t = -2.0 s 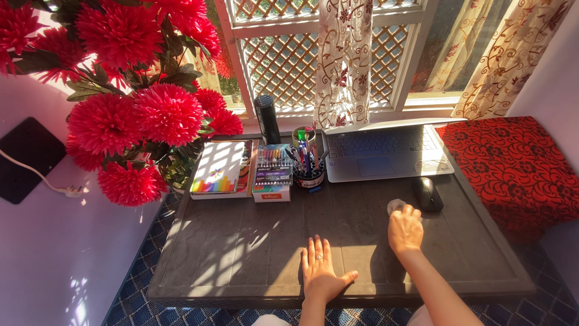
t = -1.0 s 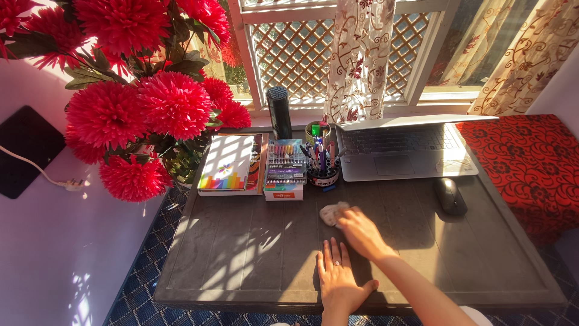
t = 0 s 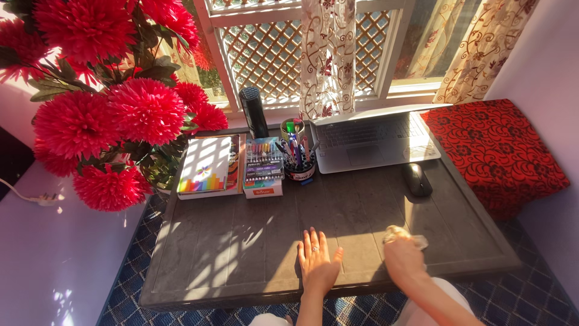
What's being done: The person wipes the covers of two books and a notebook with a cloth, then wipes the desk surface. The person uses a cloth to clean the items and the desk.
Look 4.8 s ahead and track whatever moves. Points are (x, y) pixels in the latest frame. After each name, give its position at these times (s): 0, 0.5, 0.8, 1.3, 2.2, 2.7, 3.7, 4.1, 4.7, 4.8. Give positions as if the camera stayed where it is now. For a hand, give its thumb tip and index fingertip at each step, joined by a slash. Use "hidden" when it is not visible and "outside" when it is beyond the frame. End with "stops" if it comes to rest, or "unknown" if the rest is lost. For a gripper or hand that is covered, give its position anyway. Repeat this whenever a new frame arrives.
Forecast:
crumpled white cloth: (403, 237) (350, 260) (392, 263) (252, 266) (328, 256) (309, 255) (310, 225) (396, 204) (390, 241) (351, 252)
left hand: (340, 249)/(318, 232) (322, 239)/(316, 230) (325, 262)/(315, 243) (246, 278)/(232, 267) (260, 283)/(236, 269) (277, 275)/(253, 259) (314, 282)/(276, 254) stops
right hand: (393, 252)/(393, 250) (364, 271)/(356, 272) (400, 269)/(389, 266) (257, 296)/(243, 284) (322, 282)/(328, 278) (320, 278)/(312, 268) (318, 245)/(307, 233) (396, 225)/(390, 215) (382, 266)/(377, 264) (348, 277)/(339, 267)

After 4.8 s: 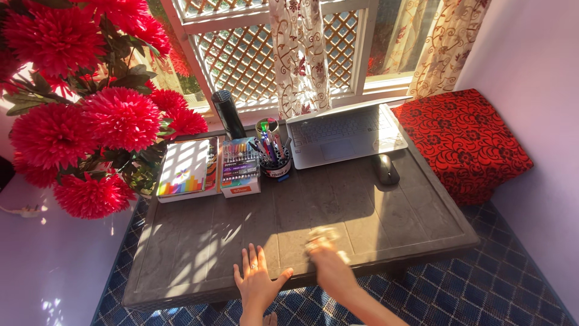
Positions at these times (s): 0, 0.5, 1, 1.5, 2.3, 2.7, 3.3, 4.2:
crumpled white cloth: (324, 242) (393, 226) (308, 246) (382, 229) (330, 229) (320, 215) (291, 257) (300, 258)
left hand: (292, 273)/(256, 249) (290, 272)/(254, 248) (291, 273)/(254, 249) (291, 274)/(255, 250) (282, 271)/(254, 253) (264, 266)/(246, 255) (266, 277)/(249, 263) (268, 297)/(254, 280)
right hand: (322, 265)/(313, 256) (393, 244)/(388, 234) (305, 269)/(306, 262) (383, 250)/(384, 241) (330, 251)/(324, 235) (307, 245)/(300, 227) (308, 279)/(292, 274) (293, 287)/(287, 279)

